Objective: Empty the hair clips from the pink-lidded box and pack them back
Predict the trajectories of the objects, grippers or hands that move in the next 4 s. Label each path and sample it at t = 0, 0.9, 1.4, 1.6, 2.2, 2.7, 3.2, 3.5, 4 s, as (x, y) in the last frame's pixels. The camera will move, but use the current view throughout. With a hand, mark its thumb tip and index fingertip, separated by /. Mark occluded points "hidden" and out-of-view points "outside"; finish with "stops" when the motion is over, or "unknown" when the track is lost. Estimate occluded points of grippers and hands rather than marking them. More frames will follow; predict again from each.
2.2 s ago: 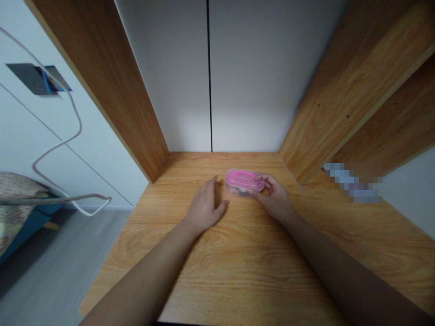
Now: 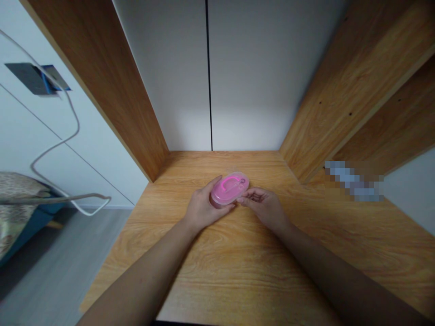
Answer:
small dark hair ring: (243, 180) (242, 181) (243, 182) (243, 182) (242, 184) (240, 181) (240, 181) (240, 181) (247, 188)
left hand: (233, 206)/(223, 177) (234, 206)/(225, 179) (233, 205)/(225, 180) (233, 205)/(223, 178) (228, 195)/(220, 178) (208, 180)/(213, 176) (202, 178)/(201, 168) (206, 178)/(205, 170) (230, 201)/(217, 172)
right hand: (238, 199)/(240, 199) (239, 198)/(242, 201) (239, 198)/(241, 202) (243, 194)/(242, 199) (247, 194)/(246, 193) (248, 193)/(247, 194) (250, 189)/(250, 192) (249, 190)/(250, 180) (239, 203)/(241, 176)

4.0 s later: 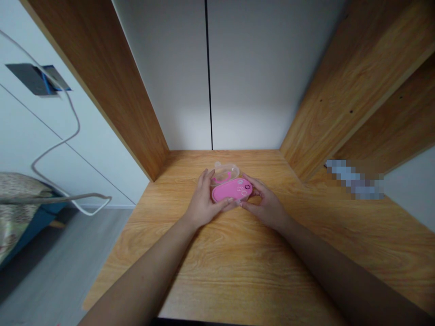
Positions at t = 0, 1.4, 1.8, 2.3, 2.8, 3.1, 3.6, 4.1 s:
clear oval plastic box with hinged lid: (231, 193) (234, 195) (233, 194) (226, 189) (213, 180) stops
pink oval inner lid: (232, 190) (234, 191) (234, 189) (243, 179) (253, 174) (247, 178) (241, 181) (247, 177)
small dark hair ring: (247, 187) (251, 191) (252, 189) (261, 183) (268, 181) (252, 187) (242, 193) (254, 189)
left hand: (231, 200)/(217, 171) (236, 208)/(227, 180) (236, 207)/(225, 178) (233, 200)/(221, 179) (220, 188)/(205, 175) stops
right hand: (239, 202)/(242, 175) (239, 204)/(243, 181) (240, 202)/(245, 179) (247, 190)/(256, 170) (254, 183)/(265, 169) (260, 178)/(258, 175) (251, 186)/(255, 177) (259, 180)/(264, 174)

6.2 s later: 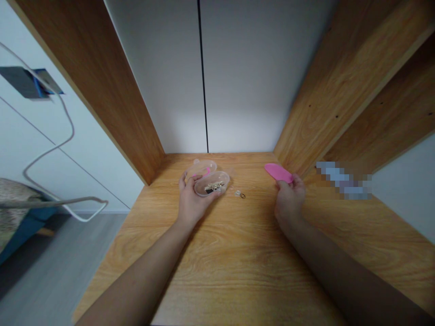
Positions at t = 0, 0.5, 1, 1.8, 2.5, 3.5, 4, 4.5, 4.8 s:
clear oval plastic box with hinged lid: (212, 184) (218, 186) (219, 186) (224, 178) (212, 173) (214, 181) (222, 186) (210, 179) (212, 181)
black snap hair clip: hidden (215, 190) (213, 187) (218, 191) (224, 195) (224, 195) (228, 203) (224, 209) (219, 221)
black snap hair clip: hidden (214, 191) (211, 189) (218, 193) (225, 198) (225, 198) (226, 205) (222, 212) (215, 229)
gold looped wire hair clip: hidden (220, 185) (219, 184) (234, 196) (234, 196) (234, 196) (238, 200) (234, 213) (230, 221)
left hand: (217, 193)/(202, 178) (222, 197)/(211, 179) (217, 195)/(216, 179) (209, 195)/(230, 179) (202, 190)/(220, 173) (201, 193)/(215, 172) (216, 197)/(214, 174) (211, 189)/(198, 171) (211, 190)/(200, 172)

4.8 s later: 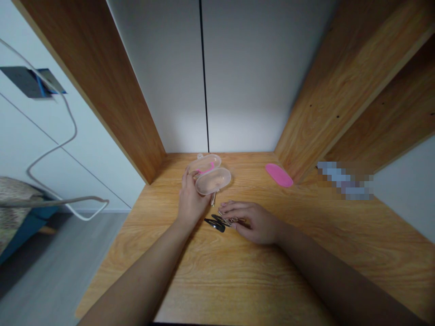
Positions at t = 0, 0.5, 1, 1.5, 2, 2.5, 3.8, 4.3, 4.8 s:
clear oval plastic box with hinged lid: (213, 180) (228, 189) (229, 192) (227, 188) stops
long gold hair clip: hidden hidden hidden hidden hidden hidden (228, 213) (227, 210) (225, 192)
long gold hair clip: hidden hidden hidden hidden hidden hidden (249, 211) (247, 207) (247, 194)
gold looped wire hair clip: (231, 220) (236, 220) (236, 220) (236, 220) (236, 220) (239, 222) (241, 225) stops
left hand: (212, 189)/(201, 172) (227, 204)/(217, 178) (227, 205)/(215, 174) (222, 195)/(211, 173) (215, 193)/(207, 207) (226, 209)/(220, 216) (225, 219)/(233, 213) (225, 214)/(233, 211) (220, 199)/(225, 195)
right hand: (235, 224)/(220, 218) (258, 191)/(250, 194) (254, 189)/(249, 188) (253, 187)/(250, 183) (237, 211)/(233, 212) (231, 237)/(227, 224) (253, 195)/(243, 191) (249, 195)/(240, 191) (250, 194)/(243, 190)

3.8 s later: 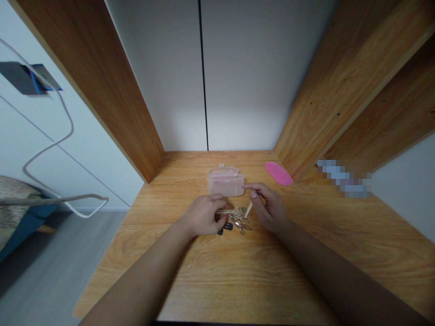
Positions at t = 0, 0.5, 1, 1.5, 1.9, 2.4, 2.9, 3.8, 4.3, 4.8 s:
long gold hair clip: (227, 212) (226, 209) (225, 190) (221, 190) (222, 195) (224, 196) (227, 197) (226, 198) (230, 197) (230, 200)
long gold hair clip: (249, 209) (246, 206) (247, 192) (244, 188) (243, 188) (243, 194) (240, 200) (234, 197) stops
left hand: (224, 217)/(233, 212) (224, 213)/(232, 210) (220, 198)/(224, 193) (218, 194)/(223, 190) (219, 196)/(225, 195) (223, 197)/(227, 193) (231, 205)/(230, 196) (229, 202)/(231, 199) (228, 204)/(228, 206) (227, 204)/(227, 204)
right hand: (252, 194)/(243, 190) (248, 193)/(239, 190) (249, 192)/(242, 189) (248, 192)/(243, 181) (247, 191)/(243, 187) (241, 197)/(238, 193) (236, 205)/(233, 199) (237, 200)/(230, 195) (238, 198)/(234, 193) (235, 204)/(233, 200)

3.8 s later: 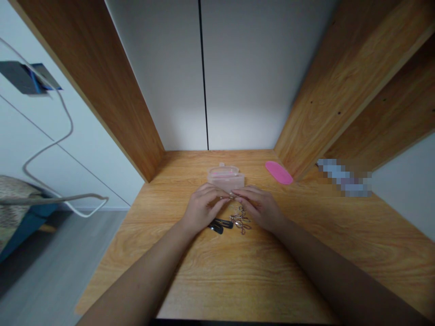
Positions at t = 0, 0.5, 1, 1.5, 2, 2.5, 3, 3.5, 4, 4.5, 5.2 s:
long gold hair clip: (226, 197) (230, 197) (230, 199) (233, 193) (243, 181) (240, 184) (239, 186) (235, 194) (229, 190) stops
long gold hair clip: (235, 197) (233, 196) (234, 199) (235, 193) (245, 182) (242, 185) (241, 186) (238, 194) (232, 190) stops
left hand: (229, 201)/(231, 198) (228, 203)/(228, 206) (228, 203)/(228, 203) (218, 188)/(213, 173) (221, 196)/(221, 191) (226, 199)/(227, 196) (225, 199)/(226, 196) (223, 196)/(225, 195) (216, 194)/(219, 187) stops
right hand: (238, 199)/(230, 194) (238, 197)/(234, 192) (235, 204)/(233, 199) (240, 196)/(237, 192) (247, 186)/(245, 182) (245, 186)/(244, 181) (243, 187)/(243, 184) (244, 191)/(240, 190) (229, 227)/(226, 222) (229, 226)/(224, 221) (227, 224)/(224, 226)

